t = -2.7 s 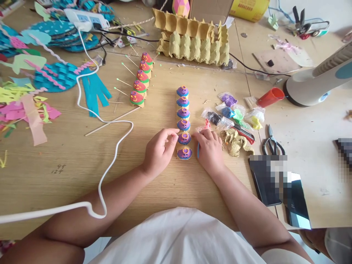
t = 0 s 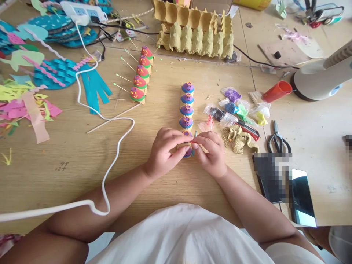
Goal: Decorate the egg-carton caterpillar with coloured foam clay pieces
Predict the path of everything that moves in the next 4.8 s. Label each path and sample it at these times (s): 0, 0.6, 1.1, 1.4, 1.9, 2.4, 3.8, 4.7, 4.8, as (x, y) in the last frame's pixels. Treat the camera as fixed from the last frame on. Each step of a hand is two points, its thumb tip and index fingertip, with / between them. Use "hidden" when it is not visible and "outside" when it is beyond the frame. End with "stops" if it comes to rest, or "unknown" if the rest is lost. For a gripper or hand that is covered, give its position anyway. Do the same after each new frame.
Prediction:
small orange-red foam clay piece: (192, 142) (192, 147) (191, 147) (190, 147) (196, 139) (192, 134) (187, 144) (194, 140) (193, 141)
left hand: (188, 145)/(191, 139) (190, 147)/(192, 146) (190, 147)/(191, 147) (189, 147)/(190, 148) (185, 140)/(187, 138) (182, 139)/(189, 137) (185, 144)/(189, 148) (185, 143)/(189, 141) (186, 144)/(189, 140)
right hand: (192, 143)/(188, 141) (193, 147)/(187, 149) (192, 146)/(189, 152) (191, 146)/(189, 151) (194, 140)/(195, 142) (203, 133)/(197, 127) (188, 149)/(184, 146) (196, 139)/(196, 144) (198, 139)/(197, 149)

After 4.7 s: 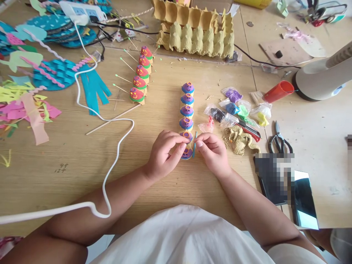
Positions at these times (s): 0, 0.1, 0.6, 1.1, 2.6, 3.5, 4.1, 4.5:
left hand: (185, 144)/(189, 143) (186, 146)/(189, 142) (190, 149)/(190, 149) (189, 148)/(190, 149) (186, 145)/(189, 144) (178, 136)/(185, 138) (175, 135)/(181, 140) (181, 140)/(187, 138)
right hand: (196, 141)/(196, 145) (198, 141)/(197, 151) (189, 148)/(190, 156) (192, 146)/(188, 153) (191, 145)/(189, 145) (197, 139)/(193, 144) (197, 139)/(193, 145) (189, 147)/(191, 146)

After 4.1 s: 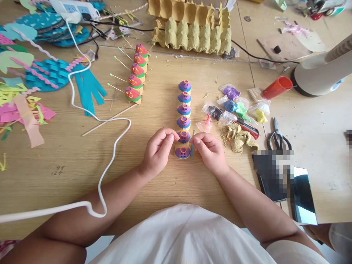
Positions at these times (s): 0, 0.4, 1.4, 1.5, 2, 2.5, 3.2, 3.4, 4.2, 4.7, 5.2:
left hand: (172, 134)/(178, 139) (178, 139)/(184, 137) (185, 146)/(189, 141) (184, 146)/(188, 142) (183, 145)/(187, 143) (180, 141)/(185, 137) (175, 134)/(181, 137) stops
right hand: (194, 138)/(190, 144) (186, 146)/(189, 145) (187, 145)/(186, 145) (188, 145)/(186, 145) (186, 147)/(185, 148) (189, 141)/(185, 141) (199, 132)/(197, 138) (200, 131)/(198, 138) (201, 131)/(198, 138) (203, 131)/(203, 137) (204, 129)/(201, 134)

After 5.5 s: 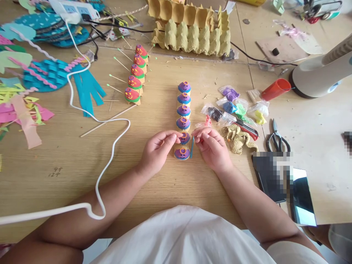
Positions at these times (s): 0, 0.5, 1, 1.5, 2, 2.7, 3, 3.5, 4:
left hand: (175, 134)/(180, 136) (176, 134)/(181, 137) (176, 134)/(180, 139) (175, 134)/(179, 139) (174, 134)/(178, 136) (179, 136)/(180, 135) (177, 135)/(178, 136) (177, 133)/(178, 131) (178, 123)/(178, 124)
right hand: (202, 132)/(200, 139) (205, 131)/(202, 137) (197, 135)/(199, 138) (202, 131)/(202, 140) (199, 133)/(197, 137) (198, 133)/(196, 136) (195, 136)/(196, 141) (193, 133)/(194, 136) (193, 118)/(196, 122)

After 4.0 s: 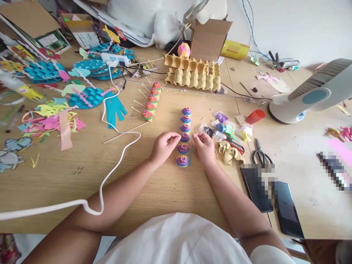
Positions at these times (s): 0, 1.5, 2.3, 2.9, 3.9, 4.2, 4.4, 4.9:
right hand: (192, 133)/(194, 137) (190, 136)/(187, 137) (189, 136)/(186, 137) (189, 136)/(186, 137) (187, 137)/(189, 141) (188, 136)/(191, 142) stops

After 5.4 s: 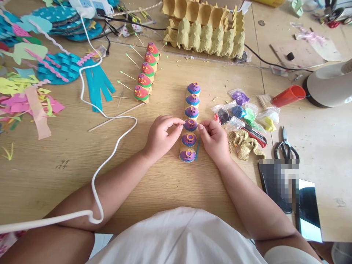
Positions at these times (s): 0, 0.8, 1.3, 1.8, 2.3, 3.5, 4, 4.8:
small orange-red foam clay piece: (200, 125) (198, 125) (196, 126) (194, 128) stops
right hand: (197, 123)/(199, 130) (197, 125)/(197, 125) (197, 127)/(196, 128) (194, 129)/(195, 130) (196, 130)/(195, 128) (197, 129)/(195, 129) (196, 128)/(195, 129) (203, 130)/(198, 127)

